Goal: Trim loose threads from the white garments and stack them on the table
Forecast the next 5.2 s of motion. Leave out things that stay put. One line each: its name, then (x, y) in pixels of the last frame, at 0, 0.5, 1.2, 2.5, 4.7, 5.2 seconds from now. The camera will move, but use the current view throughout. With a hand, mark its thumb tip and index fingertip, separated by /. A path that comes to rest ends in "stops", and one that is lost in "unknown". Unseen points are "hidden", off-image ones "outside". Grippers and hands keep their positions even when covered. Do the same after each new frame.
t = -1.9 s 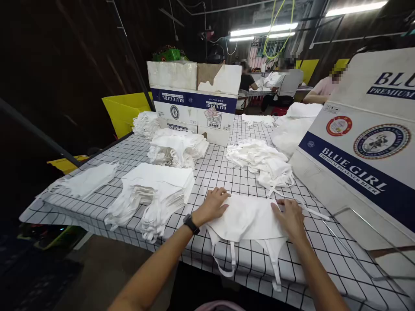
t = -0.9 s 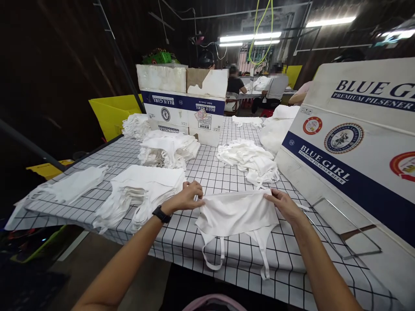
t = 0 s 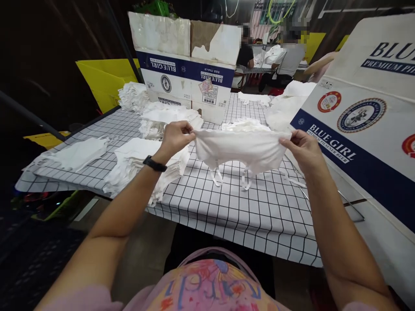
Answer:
white camisole top with straps: (240, 149) (243, 127) (236, 134) (227, 182) (137, 220) (114, 182)
left hand: (192, 136)/(193, 135) (189, 110)/(190, 105) (188, 114)/(186, 107) (200, 160)/(201, 156) (24, 228)/(10, 227) (42, 164)/(38, 156)
right hand: (276, 140)/(286, 140) (286, 116)/(293, 109) (284, 128)/(287, 124) (249, 174)/(253, 170) unknown

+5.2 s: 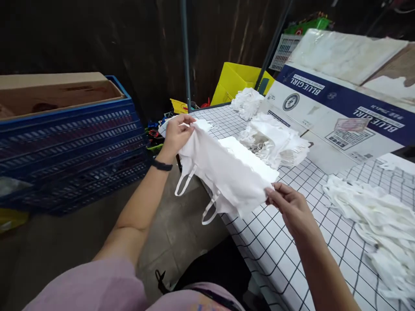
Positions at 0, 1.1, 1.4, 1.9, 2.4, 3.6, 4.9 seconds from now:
white camisole top with straps: (224, 173) (246, 164) stops
left hand: (194, 130)/(196, 124) (231, 136)/(236, 133) (233, 139)/(236, 131) (225, 143)/(230, 138) (236, 146)/(234, 145) (227, 163)/(234, 158) (235, 161)/(236, 154)
right hand: (264, 189)/(264, 192) (276, 173)/(273, 176) (275, 173)/(274, 177) (275, 172)/(275, 176) (285, 178)/(284, 176) (256, 190)/(251, 181) (254, 181)/(255, 171)

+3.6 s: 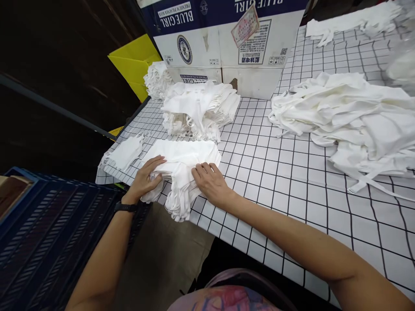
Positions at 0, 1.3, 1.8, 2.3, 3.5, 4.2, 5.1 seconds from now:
white camisole top with straps: (182, 158) (175, 162) (179, 164) (173, 163) stops
white camisole top with straps: hidden hidden hidden hidden (401, 148) (408, 308) (304, 256)
left hand: (162, 173)/(168, 161) (159, 171)/(161, 159) (169, 174)/(174, 161) (214, 192)/(225, 192) (358, 150)/(342, 150) (361, 293)/(339, 239) (382, 236)/(353, 227)
right hand: (204, 179)/(195, 173) (185, 180)/(186, 164) (193, 179)/(194, 161) (287, 175)/(284, 163) (377, 187)/(369, 171) unknown

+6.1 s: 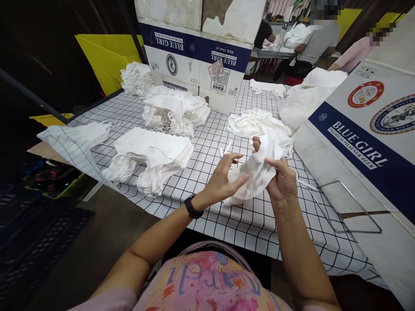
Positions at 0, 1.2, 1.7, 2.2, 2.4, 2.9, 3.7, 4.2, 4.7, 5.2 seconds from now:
white camisole top with straps: (256, 171) (259, 141) (247, 161) (240, 161) (230, 155) (233, 158) (239, 179) (219, 176) (222, 167) (214, 167)
left hand: (250, 178)/(247, 163) (271, 139)/(268, 145) (231, 116)/(223, 139) (227, 115)/(213, 138) (218, 111)/(207, 133) (238, 130)/(234, 132) (259, 161)/(236, 164) (223, 158)/(212, 159) (218, 140)/(210, 143) (225, 135)/(216, 139)
right hand: (263, 158)/(260, 140) (240, 163)/(252, 156) (263, 157)/(258, 161) (260, 154)/(256, 161) (257, 164)/(256, 171) (249, 177)/(251, 183) (250, 172)/(251, 179) (241, 172)/(247, 185) (246, 165)/(244, 167) (232, 191)/(227, 173)

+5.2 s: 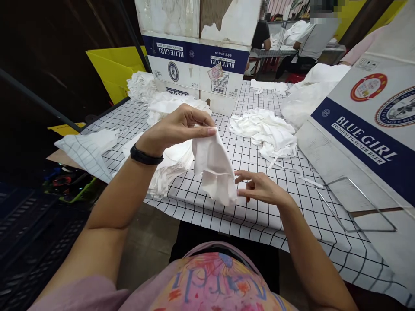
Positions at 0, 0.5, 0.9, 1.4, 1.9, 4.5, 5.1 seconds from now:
white camisole top with straps: (214, 166) (217, 174) (218, 163) (225, 157) (215, 151) (287, 157) (259, 167)
left hand: (223, 136)/(215, 139) (225, 155)/(220, 156) (214, 132)/(209, 130) (204, 127)/(202, 124) (194, 122)/(189, 119) (208, 109)/(199, 85) (206, 141)/(202, 129)
right hand: (234, 190)/(229, 173) (226, 167)/(230, 166) (241, 178)/(250, 183) (258, 168)/(273, 178) (258, 167)/(263, 174) outside (341, 169)/(347, 159)

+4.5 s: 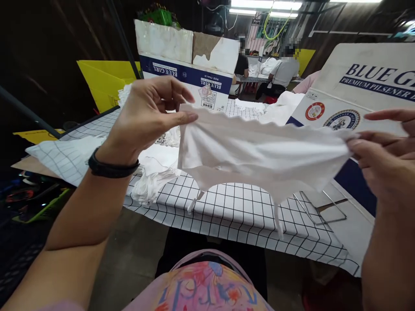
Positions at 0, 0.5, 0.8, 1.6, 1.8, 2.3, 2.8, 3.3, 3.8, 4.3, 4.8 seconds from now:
white camisole top with straps: (259, 155) (242, 166) (248, 186) (221, 176) (220, 176) (219, 175) (219, 175) (220, 177) (221, 176) (222, 175) (222, 173)
left hand: (202, 119)/(196, 102) (199, 145)/(196, 136) (190, 155)/(179, 154) (199, 160)/(201, 155) (224, 173)/(227, 168) (247, 191)/(253, 185) (249, 193)/(254, 184) (249, 193)/(254, 185) (249, 192)/(254, 184) (249, 185)/(252, 180) (243, 202)/(241, 204)
right hand: (344, 140)/(362, 111) (299, 167)/(302, 159) (332, 189)/(334, 189) (248, 168)/(247, 160) (245, 182)/(244, 177) (243, 229)/(242, 229) (249, 248)/(247, 264) (274, 279)/(268, 266) (272, 251)/(266, 236) (257, 214)/(252, 214) (241, 206)/(239, 214)

